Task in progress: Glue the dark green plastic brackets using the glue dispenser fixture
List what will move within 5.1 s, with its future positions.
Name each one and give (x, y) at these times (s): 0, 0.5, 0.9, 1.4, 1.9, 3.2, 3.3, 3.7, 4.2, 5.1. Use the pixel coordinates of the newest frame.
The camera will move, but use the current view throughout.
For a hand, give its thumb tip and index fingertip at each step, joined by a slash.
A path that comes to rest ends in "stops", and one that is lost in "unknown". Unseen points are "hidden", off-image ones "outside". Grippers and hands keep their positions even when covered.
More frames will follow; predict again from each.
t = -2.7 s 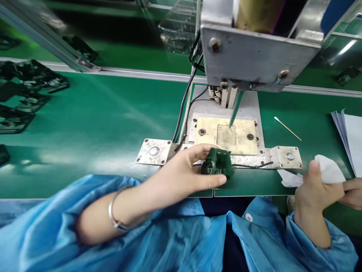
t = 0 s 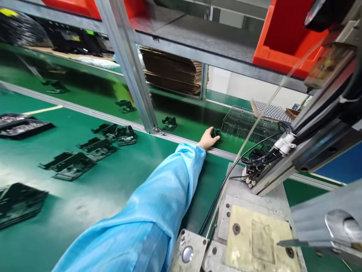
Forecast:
dark green plastic bracket: (169, 123) (174, 122) (196, 146) outside (272, 234) (268, 235) stops
left hand: (216, 128)/(213, 125) (179, 119)/(174, 116) (200, 143)/(192, 134) outside/(269, 254) (279, 257)/(267, 217) (203, 230)/(197, 222) (202, 230)/(197, 222) stops

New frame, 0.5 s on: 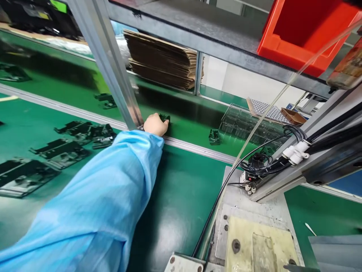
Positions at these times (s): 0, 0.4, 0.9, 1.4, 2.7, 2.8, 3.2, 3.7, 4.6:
dark green plastic bracket: (164, 121) (190, 150) outside (276, 251) (271, 252) stops
left hand: (169, 117)/(164, 114) (195, 146)/(185, 135) outside outside/(270, 230) (198, 254)/(191, 242) (197, 254)/(191, 242) (194, 253)/(189, 242) (193, 253)/(189, 242) (194, 255)/(191, 246)

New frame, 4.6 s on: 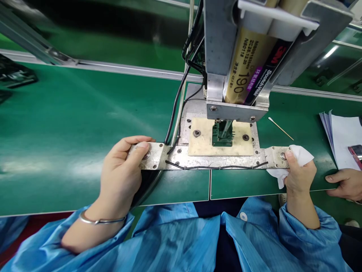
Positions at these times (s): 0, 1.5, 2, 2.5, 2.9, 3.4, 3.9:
dark green plastic bracket: (222, 134) (222, 134) (222, 134) (217, 150) (195, 248) outside (192, 255)
white wiping cloth: (299, 158) (297, 157) (296, 157) (295, 158) (284, 182) outside hidden
left hand: (149, 143)/(150, 141) (149, 142)/(152, 140) (214, 150)/(205, 113) (233, 142)/(224, 146) (206, 204)/(237, 222) (225, 260)/(215, 271) (183, 245)/(233, 219)

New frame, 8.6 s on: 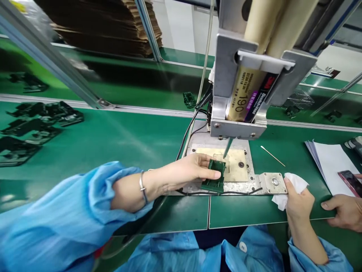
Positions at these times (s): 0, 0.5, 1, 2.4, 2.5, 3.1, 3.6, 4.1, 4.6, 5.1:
dark green plastic bracket: (214, 175) (222, 160) stops
white wiping cloth: (294, 184) (295, 184) (285, 179) (288, 179) (288, 179) (289, 179) stops
left hand: (223, 177)/(223, 167) (225, 173)/(220, 150) (162, 170)/(163, 166) stops
right hand: (285, 177)/(288, 177) (286, 177)/(288, 177) (273, 174)/(279, 169) (275, 176)/(281, 171) stops

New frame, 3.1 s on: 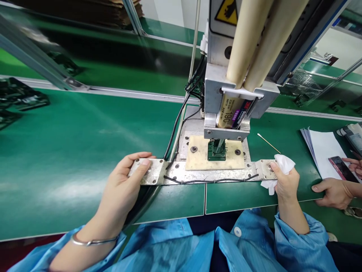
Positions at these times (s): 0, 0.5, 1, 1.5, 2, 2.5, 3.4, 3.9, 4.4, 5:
dark green plastic bracket: (217, 150) (217, 150) (217, 150) (217, 150) (217, 150) (217, 150) hidden hidden (199, 191) (239, 224)
white wiping cloth: (283, 165) (284, 166) (284, 165) (284, 165) (285, 165) (285, 165) (274, 161) (275, 157) (290, 187) (253, 254)
left hand: (152, 158)/(151, 155) (152, 159)/(150, 156) (152, 159)/(150, 155) (152, 159)/(150, 155) (152, 159)/(152, 155) (207, 162)/(201, 131) unknown
right hand: (270, 163)/(276, 158) (271, 163)/(278, 158) (271, 162)/(278, 158) (271, 162)/(278, 157) (271, 162)/(278, 159) (271, 163)/(278, 159) (263, 158)/(263, 156) (263, 156)/(264, 151) (273, 182)/(276, 177) (247, 242)/(237, 247)

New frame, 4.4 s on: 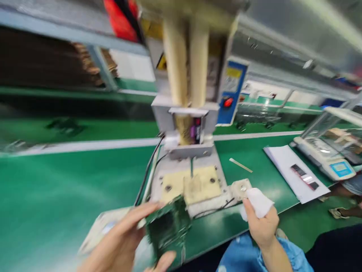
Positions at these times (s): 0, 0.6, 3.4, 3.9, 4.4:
dark green plastic bracket: (169, 229) (202, 247) hidden hidden hidden
white wiping cloth: (258, 202) outside (256, 179) (258, 177) hidden
left hand: (169, 239)/(162, 203) outside/(195, 229) unknown
right hand: (245, 203)/(246, 197) (219, 271)/outside (250, 174)/(249, 182) (280, 185)/(270, 186) unknown

